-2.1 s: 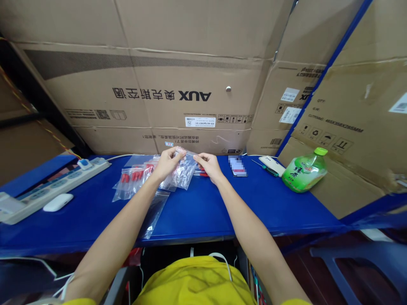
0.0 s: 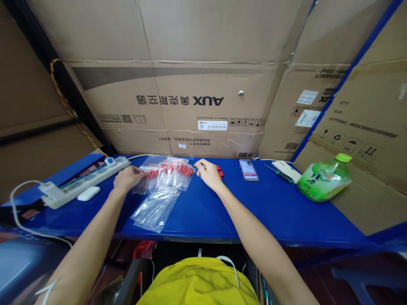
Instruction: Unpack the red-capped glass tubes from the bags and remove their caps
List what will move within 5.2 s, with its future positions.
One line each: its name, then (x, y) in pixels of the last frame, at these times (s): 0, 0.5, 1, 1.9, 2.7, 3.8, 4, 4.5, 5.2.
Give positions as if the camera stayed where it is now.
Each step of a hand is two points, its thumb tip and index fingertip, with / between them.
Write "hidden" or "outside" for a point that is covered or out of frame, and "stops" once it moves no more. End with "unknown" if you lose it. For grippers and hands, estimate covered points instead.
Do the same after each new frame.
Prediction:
clear zip bag: (141, 180) (161, 161) (199, 162) (200, 163) (201, 164) (202, 165) (203, 166) (203, 163) (205, 161)
red-capped glass tubes: (141, 176) (161, 152) (200, 163) hidden hidden hidden hidden (205, 162) (206, 162)
left hand: (149, 172)/(140, 173) (167, 154)/(165, 144) (204, 152)/(201, 148) (202, 157)/(201, 157) (202, 158)/(202, 158) (204, 158)/(203, 162) (206, 158)/(201, 165) (202, 157)/(201, 163) (207, 158)/(204, 153)
right hand: (196, 164)/(194, 168) (197, 161)/(196, 158) (205, 158)/(203, 161) (202, 162)/(199, 161) (205, 161)/(199, 161) (206, 161)/(208, 164) (205, 160)/(206, 163) (211, 159)/(214, 161) (214, 159)/(207, 152)

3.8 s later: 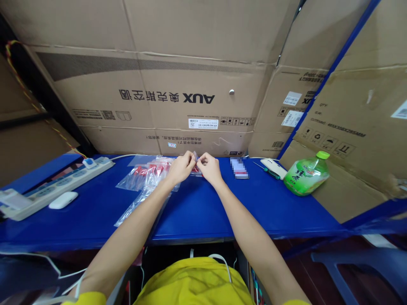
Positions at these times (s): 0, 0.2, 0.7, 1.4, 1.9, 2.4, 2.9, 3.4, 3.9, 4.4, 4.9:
clear zip bag: (194, 165) (194, 165) (195, 163) (196, 160) (193, 159) (190, 160) (192, 160) (193, 159) (193, 158) (178, 150) (182, 150)
left hand: (195, 157)/(194, 161) (197, 158)/(193, 165) (194, 157)/(192, 163) (199, 158)/(195, 152) (185, 162)/(189, 155) (182, 161)/(187, 157) (196, 166)/(194, 155) (191, 157)/(197, 153) (193, 158)/(199, 154) (174, 150)/(176, 145) (178, 152)/(178, 147)
right hand: (198, 161)/(199, 164) (197, 160)/(197, 162) (202, 159)/(205, 160) (206, 158)/(198, 152) (201, 159)/(198, 152) (194, 167)/(193, 155) (196, 163)/(196, 157) (199, 161)/(199, 155) (200, 159)/(201, 157) (211, 155)/(212, 154) (206, 167)/(205, 165)

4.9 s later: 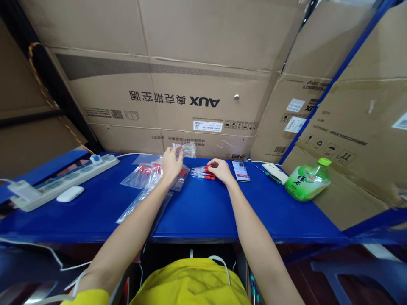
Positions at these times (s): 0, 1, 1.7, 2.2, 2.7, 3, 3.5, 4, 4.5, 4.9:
clear zip bag: (186, 151) (200, 157) (196, 159) (190, 167) (188, 171) (189, 177) stops
left hand: (182, 153)/(182, 147) (200, 159)/(198, 156) (188, 152)/(187, 153) (188, 151)/(189, 153) (193, 154)/(194, 156) (198, 160)/(197, 163) stops
right hand: (208, 169)/(207, 166) (210, 155)/(212, 152) (208, 158)/(209, 155) (200, 164)/(203, 163) (199, 167)/(201, 168) stops

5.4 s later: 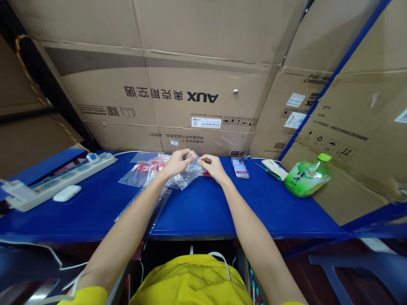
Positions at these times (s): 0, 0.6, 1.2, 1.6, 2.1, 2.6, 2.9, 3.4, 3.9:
clear zip bag: (186, 173) (187, 172) (188, 171) (188, 167) (187, 160) (148, 209) (147, 209) (150, 209) (156, 209)
left hand: (196, 157)/(195, 160) (196, 155)/(195, 158) (198, 157)/(197, 159) (192, 149)/(191, 153) (184, 139)/(185, 145) (149, 182)/(145, 193) (148, 189)/(142, 185) (147, 188)/(146, 180) (160, 189)/(154, 184)
right hand: (196, 162)/(199, 163) (196, 160)/(199, 161) (198, 158)/(200, 161) (201, 156)/(204, 159) (203, 152)/(200, 158) (200, 156)/(196, 161) (199, 158)/(195, 162) stops

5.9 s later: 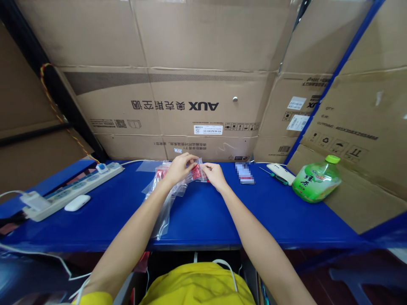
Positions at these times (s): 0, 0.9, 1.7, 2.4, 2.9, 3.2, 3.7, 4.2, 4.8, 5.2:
red-capped glass tubes: (196, 172) (199, 175) (198, 175) (198, 172) (198, 168) (195, 167) (195, 168) (197, 165) (199, 166) (201, 165)
left hand: (195, 163)/(199, 160) (202, 164)/(199, 170) (198, 166)/(197, 169) (196, 161)/(196, 164) (199, 175)/(199, 153) (189, 170)/(191, 165) (188, 172)/(191, 168) (191, 170)/(194, 166) (195, 174)/(196, 168) (198, 172)/(198, 166)
right hand: (200, 165)/(198, 168) (199, 167)/(202, 169) (199, 167)/(203, 169) (201, 170)/(194, 163) (200, 166)/(198, 159) (199, 168)/(197, 161) (197, 173)/(196, 163) (196, 171)/(197, 164) (197, 173)/(197, 164) (198, 170)/(200, 162)

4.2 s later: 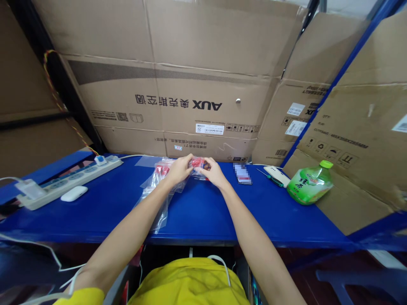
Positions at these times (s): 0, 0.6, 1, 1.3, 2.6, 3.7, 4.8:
clear zip bag: (197, 165) (198, 166) (200, 165) (200, 164) (185, 156) (192, 156) (195, 156)
red-capped glass tubes: (197, 163) (199, 164) (201, 163) (204, 164) (212, 160) (207, 165) hidden
left hand: (191, 167)/(194, 163) (194, 171)/(195, 166) (198, 169)/(198, 164) (198, 168)/(198, 165) (182, 155)/(178, 151) (191, 155)/(191, 155) (196, 158)/(190, 157)
right hand: (196, 169)/(197, 162) (197, 171)/(198, 162) (199, 168)/(200, 160) (201, 169)/(200, 159) (213, 161)/(214, 158) (213, 163)/(212, 160) (200, 161)/(201, 159)

